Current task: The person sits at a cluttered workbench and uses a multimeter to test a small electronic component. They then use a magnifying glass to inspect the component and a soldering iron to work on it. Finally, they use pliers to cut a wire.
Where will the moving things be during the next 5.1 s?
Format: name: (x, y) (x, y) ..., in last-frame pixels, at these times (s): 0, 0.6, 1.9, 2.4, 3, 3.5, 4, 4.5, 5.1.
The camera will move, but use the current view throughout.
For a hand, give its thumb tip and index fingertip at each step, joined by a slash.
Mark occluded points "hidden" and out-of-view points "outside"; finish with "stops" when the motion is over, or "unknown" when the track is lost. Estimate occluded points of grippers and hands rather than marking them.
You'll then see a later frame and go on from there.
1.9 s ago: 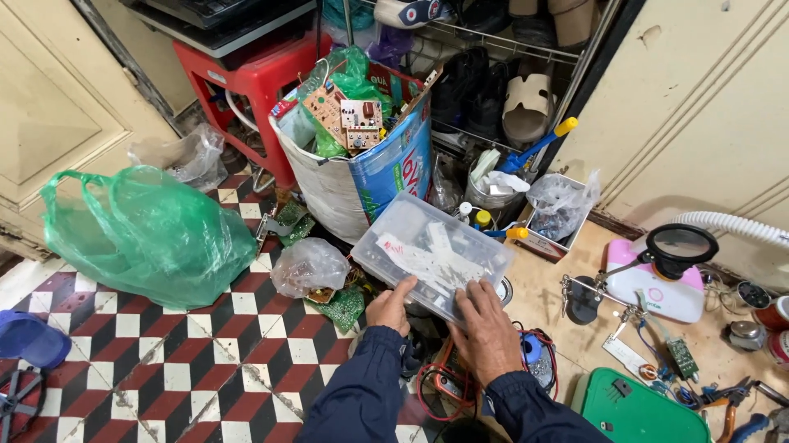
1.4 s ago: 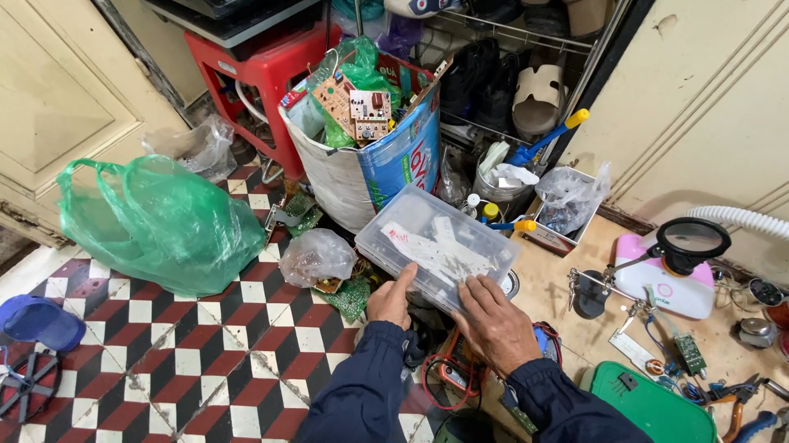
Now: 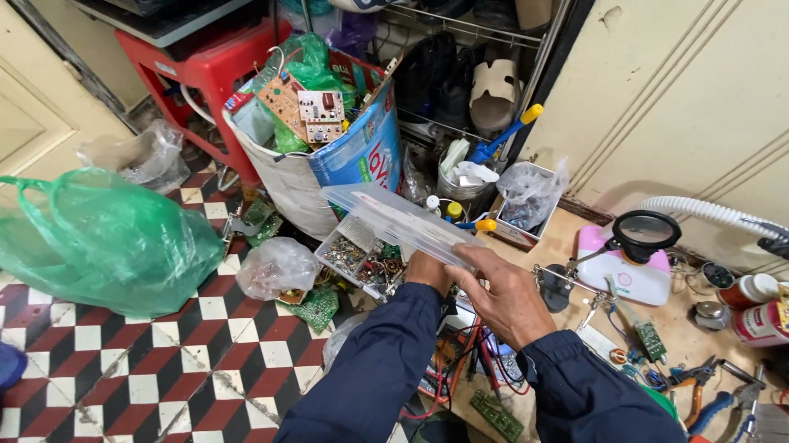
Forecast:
clear plastic box lid with white label: (402, 223) (396, 259) (387, 249) stops
left hand: (467, 274)/(466, 255) (354, 317)/(337, 310) unknown
right hand: (453, 270)/(454, 246) (427, 340)/(420, 310) outside/(612, 441) outside outside outside outside outside outside

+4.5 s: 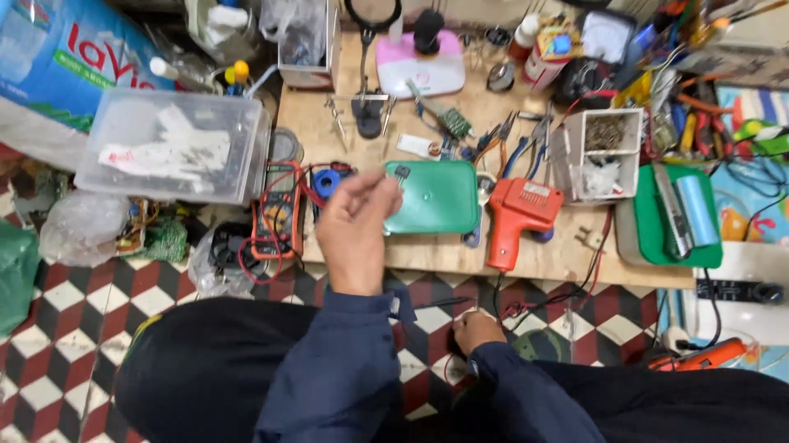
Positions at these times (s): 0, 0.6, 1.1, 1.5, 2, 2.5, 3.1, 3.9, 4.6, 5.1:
small black electronic component: hidden hidden hidden (438, 211) (442, 212) (447, 227) (446, 228) (449, 235) stops
black multimeter probe: (440, 303) (440, 303) (440, 303) (450, 293) (472, 272) (466, 271) (466, 269) (462, 274) stops
red multimeter probe: (480, 328) (485, 330) (473, 326) (465, 323) (508, 293) (497, 286) (497, 286) (493, 287) stops
left hand: (392, 182)/(381, 174) (428, 201)/(418, 183) (422, 199)/(419, 187) (425, 197)/(433, 188) (433, 208)/(439, 205) (438, 218)/(445, 218) (435, 222)/(443, 223) (440, 224)/(441, 227) stops
right hand: (459, 322)/(459, 324) (482, 338)/(486, 341) (449, 304)/(455, 316) (447, 325)/(460, 329) (472, 282)/(477, 254) (467, 272)/(465, 255) (465, 272)/(461, 258) (461, 276)/(456, 260) stops

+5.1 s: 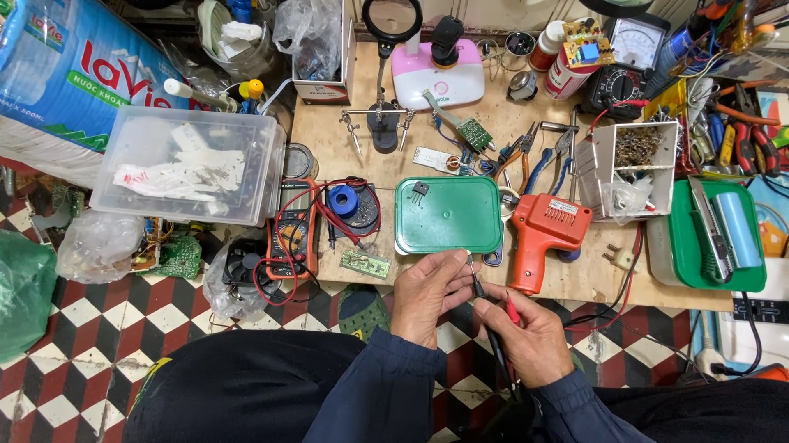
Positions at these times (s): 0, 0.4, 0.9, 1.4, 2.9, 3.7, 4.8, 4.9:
small black electronic component: (469, 258) (471, 253) (470, 255) hidden hidden hidden (310, 11) (320, 11)
black multimeter probe: (485, 306) (486, 306) (481, 307) (434, 306) hidden hidden hidden hidden
red multimeter probe: (513, 313) (514, 312) (512, 316) (549, 321) hidden hidden hidden hidden
left hand: (463, 253)/(464, 254) (478, 266)/(469, 248) (478, 267)/(470, 250) (425, 260)/(420, 248) (468, 260)/(465, 260) (94, 14)/outside (295, 23)/(294, 12) (307, 34)/(305, 12)
right hand: (481, 304)/(475, 286) (483, 302)/(477, 286) (478, 308)/(477, 294) (541, 306)/(529, 296) (752, 135)/(741, 138) (715, 120)/(734, 101) (750, 150)/(754, 137) (745, 149)/(754, 141)

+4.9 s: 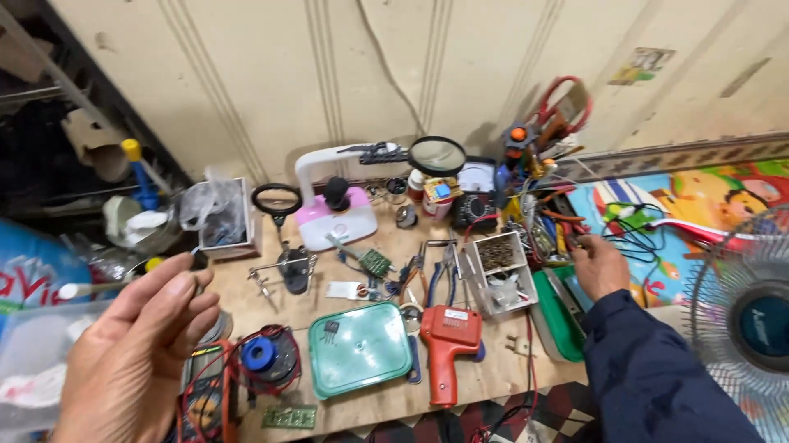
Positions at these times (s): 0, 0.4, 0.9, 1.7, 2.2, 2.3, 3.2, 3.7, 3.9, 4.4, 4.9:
small black electronic component: (199, 261) (198, 285) (166, 293) (207, 300) (236, 304) (244, 305) (243, 305) (328, 359) (353, 375) (402, 406) (398, 401)
orange soldering gun: (449, 341) (449, 341) (449, 341) (450, 342) (486, 315) (495, 291) (507, 271) stops
cream handheld magnifying glass with blue handle: (411, 324) (411, 324) (411, 324) (411, 324) (411, 324) (411, 324) (411, 324) (411, 324) (411, 324) (427, 327) (437, 383)
left hand: (186, 286)/(187, 261) (194, 291)/(188, 263) (156, 280)/(161, 259) (196, 305)/(200, 270) (226, 311)/(237, 279) (234, 309)/(247, 278) (236, 307)/(250, 277) (296, 422)/(308, 394) (372, 429)/(374, 411) (396, 405)/(393, 390) (405, 409)/(396, 388)
right hand: (574, 249)/(579, 240) (605, 236)/(596, 246) (592, 252)/(603, 239) (435, 370)/(439, 381) (478, 348)/(466, 346) (499, 323)/(482, 318) (504, 316)/(508, 310) (425, 359)/(426, 347) (418, 363)/(426, 351) (420, 370)/(419, 364) (437, 419)/(423, 406)

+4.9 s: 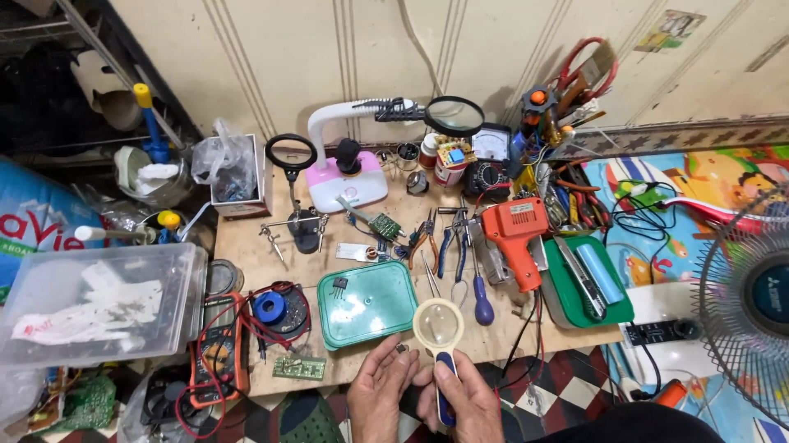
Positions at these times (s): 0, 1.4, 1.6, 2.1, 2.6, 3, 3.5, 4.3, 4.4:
cream handheld magnifying glass with blue handle: (439, 332) (401, 369) (400, 370) (400, 370) (402, 371) (402, 373) (405, 371) (440, 347) (440, 346)
left hand: (407, 356)/(399, 338) (408, 357)/(397, 333) (409, 358)/(397, 334) (408, 358)/(399, 334) (411, 360)/(401, 335) (410, 360)/(399, 335) (411, 359)/(401, 340) (386, 351)/(395, 334) (386, 350)/(394, 334)
right hand: (438, 364)/(425, 354) (420, 387)/(414, 374) (419, 389)/(413, 374) (418, 389)/(412, 375) (418, 392)/(414, 376) (419, 392)/(417, 371) (423, 390)/(422, 376) (443, 368)/(439, 375) (442, 368)/(437, 368)

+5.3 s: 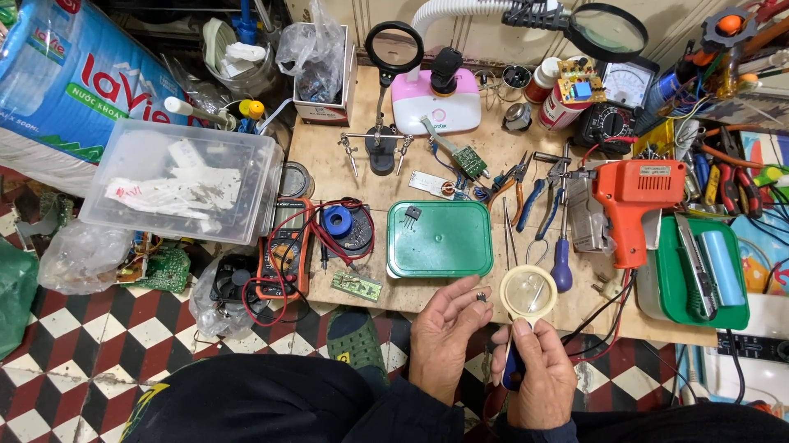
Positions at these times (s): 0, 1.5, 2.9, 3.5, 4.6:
small black electronic component: (481, 297) (477, 298) hidden hidden (501, 314)
cream handheld magnifying glass with blue handle: (526, 302) (525, 302) (485, 319) (508, 310) (541, 299)
left hand: (482, 304)/(479, 280) (485, 309)/(482, 284) (492, 312)/(484, 287) (491, 311)/(486, 291) (497, 320)/(502, 304)
right hand: (521, 323)/(511, 328) (524, 324)/(509, 328) (489, 341)/(487, 332) (510, 331)/(499, 321) (510, 322)/(513, 314)

